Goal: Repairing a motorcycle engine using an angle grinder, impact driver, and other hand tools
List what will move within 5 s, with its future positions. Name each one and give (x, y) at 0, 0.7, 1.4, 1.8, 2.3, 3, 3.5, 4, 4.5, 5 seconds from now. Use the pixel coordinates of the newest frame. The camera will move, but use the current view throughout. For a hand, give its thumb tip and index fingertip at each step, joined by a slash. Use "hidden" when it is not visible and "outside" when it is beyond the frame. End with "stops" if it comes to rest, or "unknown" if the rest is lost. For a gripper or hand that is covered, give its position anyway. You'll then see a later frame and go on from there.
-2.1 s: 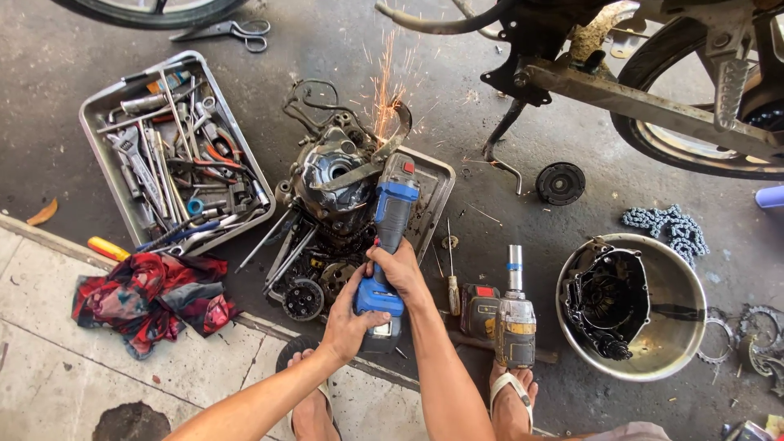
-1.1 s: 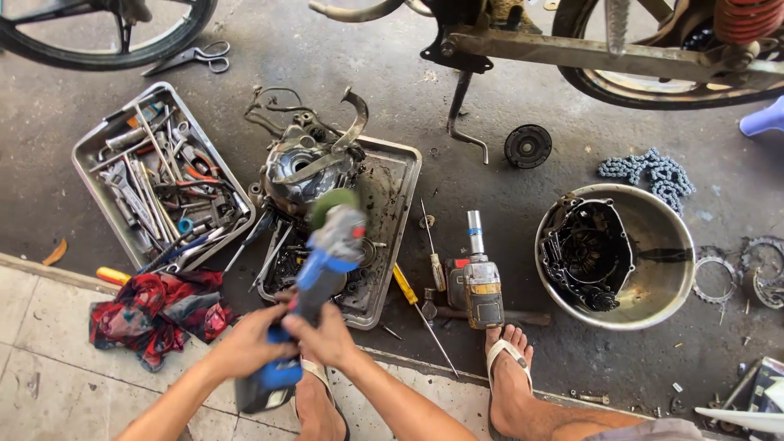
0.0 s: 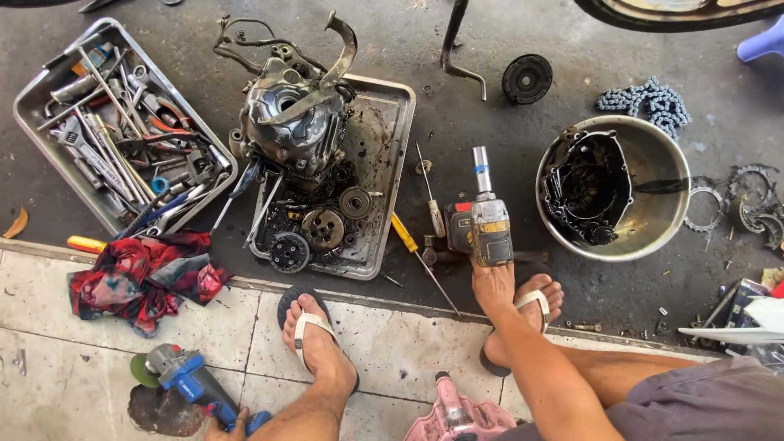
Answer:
blue angle grinder: (202, 390) (173, 367) stops
hammer: (472, 258) (473, 275) (416, 196) outside outside (411, 146) (426, 264) (433, 267) stops
curved metal lever: (328, 83) (328, 83) (328, 83) (328, 83) (328, 83) hidden hidden (390, 137) (401, 99) (767, 69)
left hand: (306, 298)/(316, 310) (288, 220)/(270, 198) (318, 146)/(256, 93) (322, 147)/(248, 92) (317, 155)/(250, 99) (316, 158)/(250, 98) (315, 156)/(255, 102) (313, 157)/(254, 98) (313, 156)/(263, 101) (325, 141)/(270, 88)
right hand: (477, 269)/(472, 257) (483, 291)/(478, 260) (413, 185)/(417, 210) outside outside (421, 159)/(422, 151) (425, 284)/(437, 261) (377, 144)/(384, 141) (393, 105)/(397, 104) (739, 65)/(750, 97)

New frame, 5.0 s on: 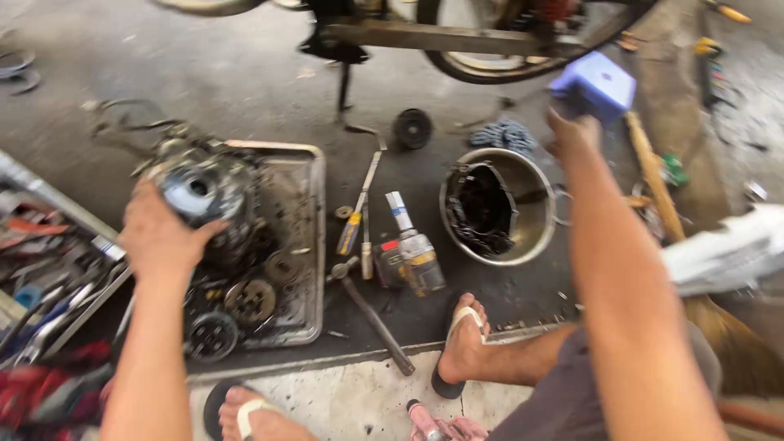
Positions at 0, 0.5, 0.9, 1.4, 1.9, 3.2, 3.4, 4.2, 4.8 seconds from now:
hammer: (371, 316) (371, 316) (371, 316) (363, 329) (178, 355) outside outside stops
yellow-handled screwdriver: (354, 223) (354, 223) (354, 223) (354, 223) (358, 222) outside stops
cream-handled screwdriver: (366, 254) (366, 254) (366, 254) (368, 250) (369, 247) (55, 393) (120, 324) outside (28, 282)
red patterned rag: (55, 398) (55, 398) (55, 398) (55, 398) (55, 398) (49, 393) (112, 358) outside outside
curved metal lever: (566, 108) (564, 128) (564, 128) (564, 128) hidden hidden hidden hidden hidden
left hand: (224, 225)/(147, 184) (225, 235)/(137, 190) (360, 311)/(347, 311) (374, 323)/(374, 325) (219, 370)/(207, 355) (31, 437)/(44, 400) outside/(23, 427) outside outside/(30, 435)
right hand: (550, 108)/(563, 128) (418, 302)/(424, 261) (371, 304)/(371, 296) (375, 252)/(384, 239) (366, 224)/(385, 210) outside (130, 418)/(39, 380) outside outside/(16, 290)

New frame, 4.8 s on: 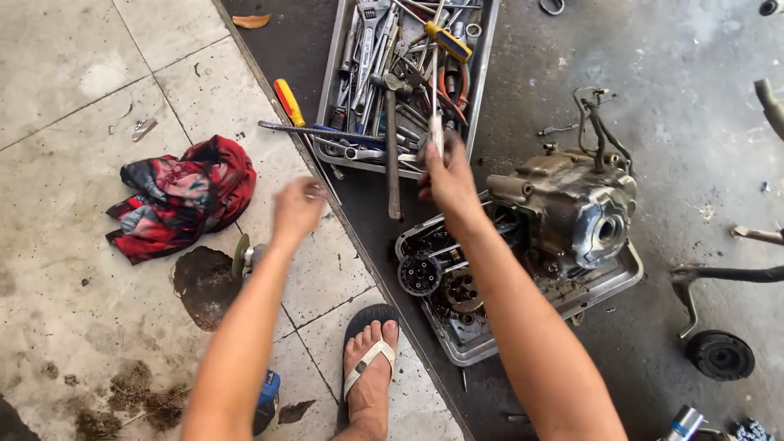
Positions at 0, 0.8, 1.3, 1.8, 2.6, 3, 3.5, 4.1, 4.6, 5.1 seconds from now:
yellow impact driver: outside outside outside outside outside (510, 243) (496, 207) outside outside outside
cream-handled screwdriver: (436, 125) (402, 115) stops
silver socket with blue band: (684, 424) (684, 424) (679, 419) (707, 439) (561, 265) (451, 148) hidden hidden hidden hidden
long thin socket bit: hidden hidden hidden (338, 207) (348, 257) (345, 279) (347, 277) hidden hidden (646, 378)
left hand: (318, 197)/(319, 183) (353, 207)/(353, 204) (337, 201)/(325, 193) (346, 218)/(340, 214) (343, 227)/(360, 241) (333, 252)/(351, 265) (330, 254)/(348, 260) unknown
right hand: (430, 148)/(448, 132) (453, 430)/(451, 413) (542, 439)/outside outside (550, 310)/(535, 347) (472, 184)/(479, 222) (463, 155)/(474, 179) outside outside outside

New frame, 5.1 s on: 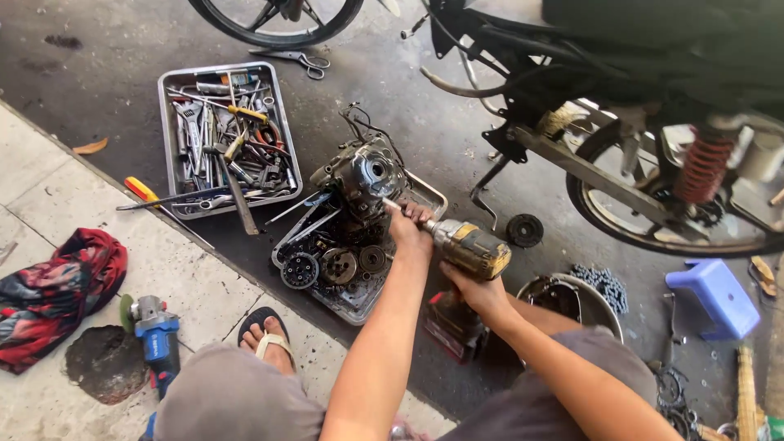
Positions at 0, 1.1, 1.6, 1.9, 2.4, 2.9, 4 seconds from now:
yellow impact driver: (468, 269) (429, 196) (435, 190) (435, 201) (436, 229) (431, 224) (450, 228)
long thin socket bit: (407, 213) (366, 200) (372, 194) (374, 198) (387, 222) (374, 217) (390, 221)
left hand: (383, 206)/(402, 203) (364, 208)/(371, 194) (366, 205)/(370, 188) (370, 210)/(377, 199) (373, 229)/(383, 221) (364, 224)/(375, 216) (371, 221)/(383, 215)
right hand: (437, 268)/(447, 264) (415, 210)/(409, 194) (417, 207)/(424, 197) (413, 213)/(430, 221) (415, 239)/(428, 244) (411, 230)/(422, 233) (420, 242)/(438, 230)

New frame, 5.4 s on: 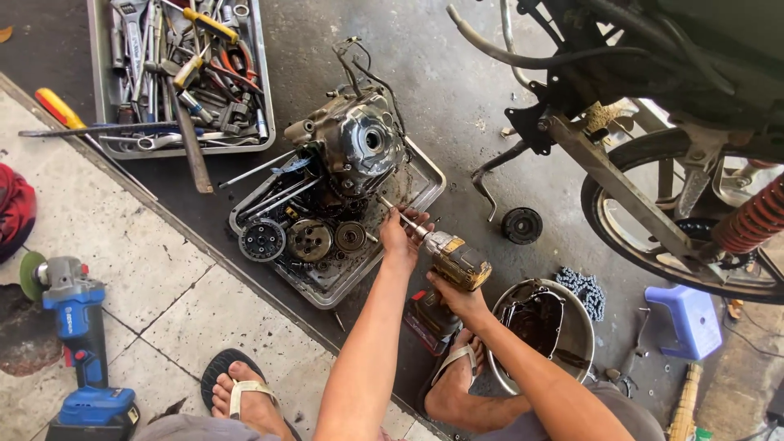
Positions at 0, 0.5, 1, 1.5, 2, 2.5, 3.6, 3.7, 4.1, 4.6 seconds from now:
long thin socket bit: (402, 217) (403, 216) (404, 213) (408, 222) (410, 213) (408, 213) (409, 228) (408, 227) (411, 225) (412, 238)
left hand: (389, 209)/(401, 207) (398, 209)/(406, 208) (398, 209)/(413, 206) (396, 213)/(406, 210) (397, 203)/(404, 199) (379, 189)/(381, 188) (373, 192)/(380, 198) (375, 188)/(382, 197) (376, 186)/(388, 200) (370, 200)/(385, 216)
right hand: (426, 276)/(434, 289) (424, 270)/(425, 275) (420, 276)/(428, 269) (423, 289)/(432, 281) (436, 262)/(438, 272) (432, 265)/(430, 271) (438, 271)/(433, 271) stops

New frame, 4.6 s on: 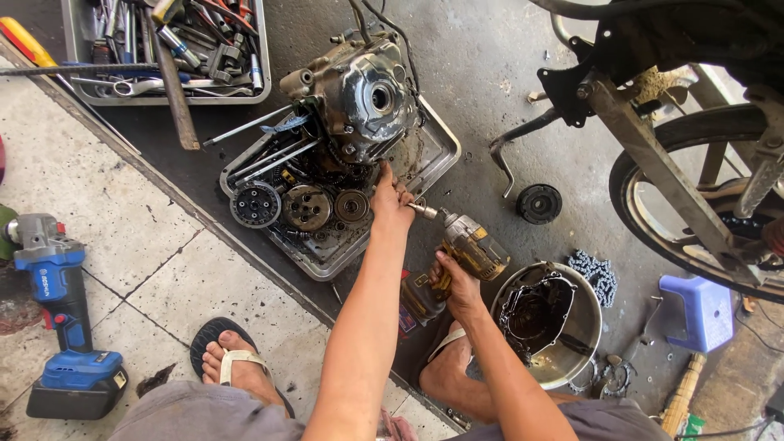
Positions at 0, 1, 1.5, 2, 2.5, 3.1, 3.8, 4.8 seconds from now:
yellow impact driver: (461, 260) (509, 229) (503, 186) (496, 160) (503, 168) (499, 164) (501, 161) (511, 148)
long thin socket bit: (419, 208) (454, 159) (431, 144) (424, 135) (430, 132) (426, 135) (428, 134) (440, 106)
left hand: (375, 163)/(390, 183) (433, 150)/(451, 143) (424, 141)/(433, 137) (411, 133)/(423, 126) (419, 131)/(427, 128) (415, 129)/(423, 124) (421, 130)/(428, 127) (418, 107)/(427, 98)
right hand: (441, 251)/(437, 252) (482, 213)/(490, 225) (467, 184)/(485, 185) (469, 164)/(482, 159) (473, 163)/(484, 170) (467, 166)/(479, 164) (472, 165)/(484, 164) (479, 151)/(493, 154)

